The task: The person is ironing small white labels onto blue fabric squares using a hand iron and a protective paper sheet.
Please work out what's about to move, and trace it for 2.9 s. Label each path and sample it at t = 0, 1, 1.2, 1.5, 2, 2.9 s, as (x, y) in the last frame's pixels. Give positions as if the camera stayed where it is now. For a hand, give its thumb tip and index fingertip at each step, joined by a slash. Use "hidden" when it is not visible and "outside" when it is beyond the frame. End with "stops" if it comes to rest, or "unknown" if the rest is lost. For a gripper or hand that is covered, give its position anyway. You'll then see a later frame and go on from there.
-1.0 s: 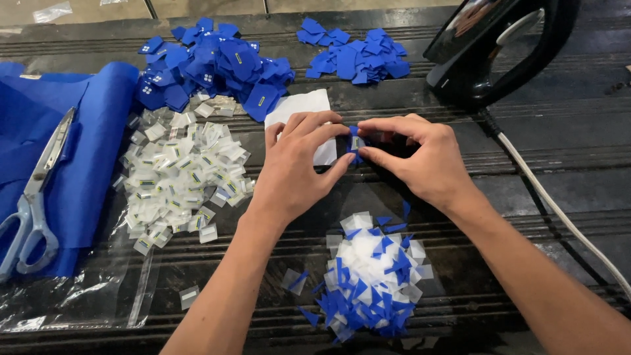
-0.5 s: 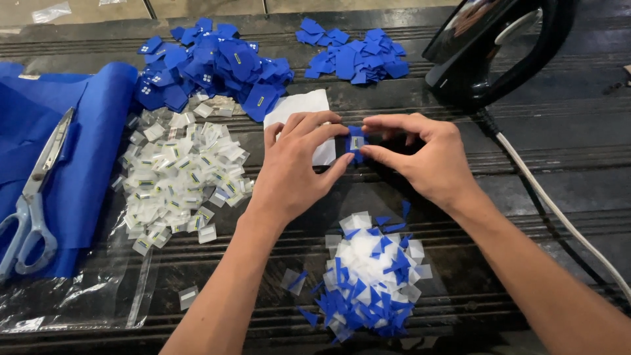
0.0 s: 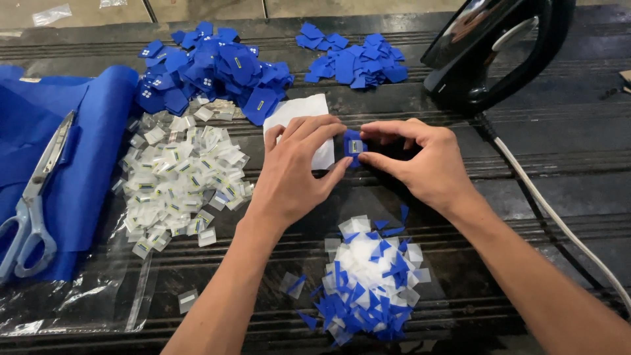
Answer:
white protective paper sheet: (303, 124) (351, 128) (359, 135) (361, 139) (357, 136) (355, 143)
left hand: (348, 165)/(348, 131) (352, 150)/(365, 133) (345, 163)/(339, 103) (328, 123)/(314, 99) (325, 121)/(303, 99) (325, 126)/(296, 94)
right hand: (361, 159)/(363, 127) (397, 117)/(371, 114) (406, 111)/(386, 112) (404, 115)/(385, 115) (385, 122)/(383, 107) (379, 141)/(383, 114)

